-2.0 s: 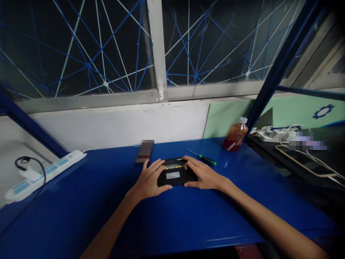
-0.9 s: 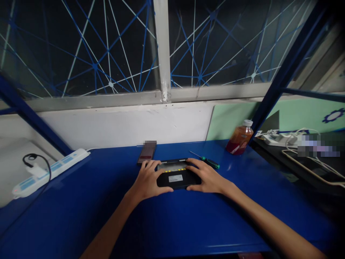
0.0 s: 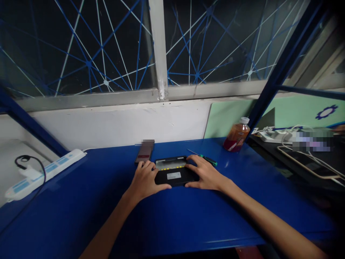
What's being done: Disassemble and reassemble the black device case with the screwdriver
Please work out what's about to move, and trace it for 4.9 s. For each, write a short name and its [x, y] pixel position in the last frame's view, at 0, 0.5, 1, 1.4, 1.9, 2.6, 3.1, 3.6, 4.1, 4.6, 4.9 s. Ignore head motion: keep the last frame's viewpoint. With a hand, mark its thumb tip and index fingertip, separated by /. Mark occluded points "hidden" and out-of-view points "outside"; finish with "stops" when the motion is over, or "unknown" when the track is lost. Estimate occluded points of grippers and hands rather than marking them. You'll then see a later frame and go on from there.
left hand: [170, 187]/[160, 174] [170, 186]/[162, 173] [168, 191]/[162, 170] [169, 188]/[161, 172] [168, 187]/[162, 172] [166, 187]/[162, 170] [167, 186]/[161, 170] [165, 186]/[161, 171] [162, 190]/[161, 170] [158, 181]/[160, 169] [158, 167]/[160, 175]
right hand: [187, 188]/[184, 165] [187, 187]/[185, 166] [188, 190]/[186, 167] [187, 187]/[186, 166] [187, 187]/[186, 166] [187, 186]/[185, 165] [187, 183]/[186, 163] [187, 184]/[184, 164] [188, 187]/[184, 164] [190, 178]/[186, 167] [192, 159]/[195, 171]

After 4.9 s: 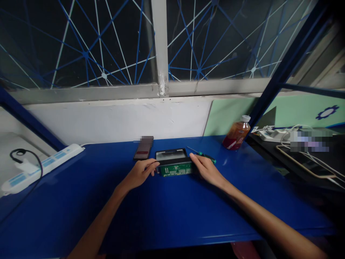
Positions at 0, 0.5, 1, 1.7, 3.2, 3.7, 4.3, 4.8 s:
black device base with green circuit board: [175, 168] [176, 176] [175, 177] [174, 171] stops
green and black screwdriver: [204, 155] [204, 155] [202, 153] [205, 146] [190, 144] [191, 147] [188, 146] [186, 146]
left hand: [157, 164]/[158, 171] [161, 166]/[154, 179] [161, 169]/[158, 175] [160, 163]/[155, 166] [185, 158]/[187, 160] stops
right hand: [192, 156]/[194, 168] [185, 165]/[187, 164] [196, 154]/[198, 151] [205, 148]/[209, 145] [185, 146]/[187, 145] [186, 151]/[188, 149] [185, 151]/[186, 143] [184, 151]/[184, 142]

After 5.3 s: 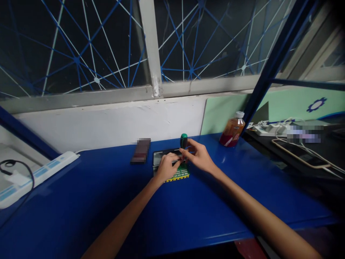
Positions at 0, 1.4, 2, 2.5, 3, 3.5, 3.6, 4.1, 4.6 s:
green and black screwdriver: [183, 145] [182, 145] [184, 145] [182, 146] [186, 144] [190, 143] [191, 143] [209, 132] [207, 135]
left hand: [181, 161]/[185, 163] [180, 160]/[185, 161] [181, 160]/[185, 161] [181, 161]/[186, 162] [183, 161]/[186, 162] [183, 162]/[187, 163] [183, 163]/[186, 162] [191, 161]/[193, 161] [188, 160]/[192, 159]
right hand: [181, 150]/[181, 146] [179, 152]/[180, 151] [180, 151]/[181, 151] [179, 152]/[182, 156] unknown

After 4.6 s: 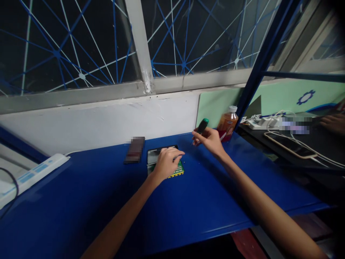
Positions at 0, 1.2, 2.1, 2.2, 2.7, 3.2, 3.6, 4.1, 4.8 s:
green and black screwdriver: [200, 130] [167, 150] [163, 152] [163, 153] [165, 151] [169, 154] stops
left hand: [181, 157]/[186, 156] [166, 168]/[170, 168] [166, 168]/[169, 169] [166, 168]/[168, 169] [166, 168]/[170, 169] stops
right hand: [194, 132]/[195, 133] [161, 157]/[167, 159] [160, 161]/[169, 163] [160, 162]/[167, 164] [161, 161]/[165, 162] [161, 164]/[164, 162] [162, 160]/[166, 163] [162, 161]/[163, 160] [162, 161]/[164, 160]

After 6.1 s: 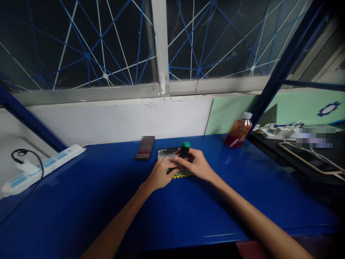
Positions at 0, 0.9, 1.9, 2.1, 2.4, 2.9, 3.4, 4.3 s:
green and black screwdriver: [184, 152] [186, 149] [196, 142] [217, 129] [222, 132] [199, 136] [169, 143] [167, 145]
left hand: [179, 169]/[183, 168] [177, 170]/[179, 173] [179, 167]/[182, 167] [186, 165]/[190, 165] [203, 163]/[208, 161] [175, 157]/[178, 155] [167, 161]/[170, 160] [166, 162]/[169, 162]
right hand: [176, 158]/[176, 157] [179, 155]/[179, 153] [189, 145]/[190, 145] [209, 133]/[212, 137] [217, 134]/[221, 141] [193, 141]/[201, 148] [163, 148]/[169, 151] [162, 149]/[168, 152]

